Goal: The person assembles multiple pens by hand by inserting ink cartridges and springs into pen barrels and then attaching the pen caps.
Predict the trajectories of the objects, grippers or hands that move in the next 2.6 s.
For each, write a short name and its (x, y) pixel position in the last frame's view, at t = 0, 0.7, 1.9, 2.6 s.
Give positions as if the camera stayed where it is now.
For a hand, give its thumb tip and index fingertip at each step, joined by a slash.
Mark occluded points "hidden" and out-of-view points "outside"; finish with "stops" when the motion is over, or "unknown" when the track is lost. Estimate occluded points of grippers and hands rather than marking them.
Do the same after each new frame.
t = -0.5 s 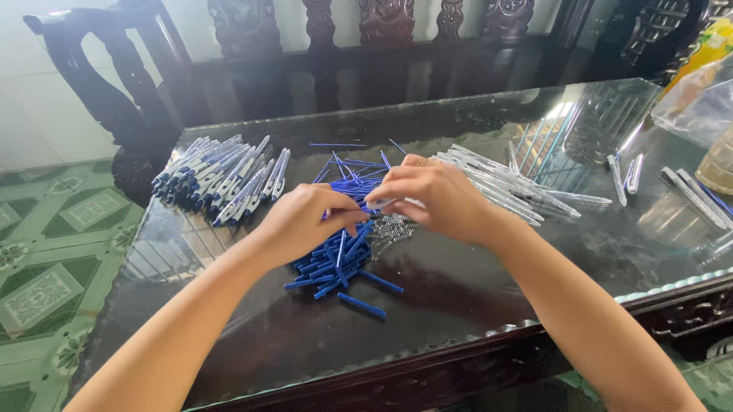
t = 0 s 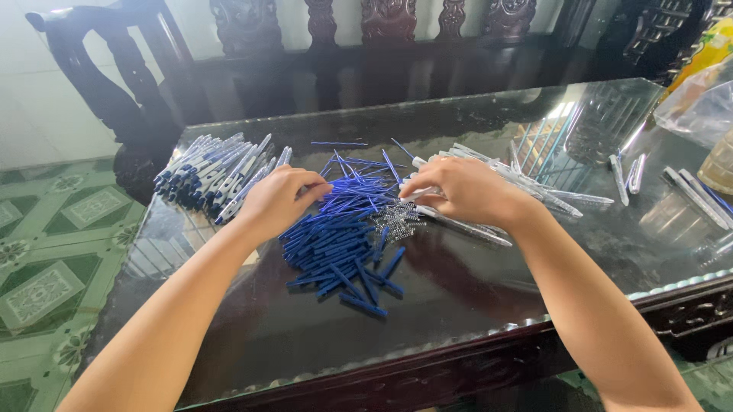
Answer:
clear white pen barrel: hidden (465, 142) (379, 196) hidden
left hand: (324, 189)/(323, 195) (290, 190)/(268, 178) (358, 192)/(352, 200) (311, 179)/(309, 201)
right hand: (416, 205)/(406, 204) (490, 151)/(461, 136) (389, 195)/(387, 197) (408, 182)/(379, 166)

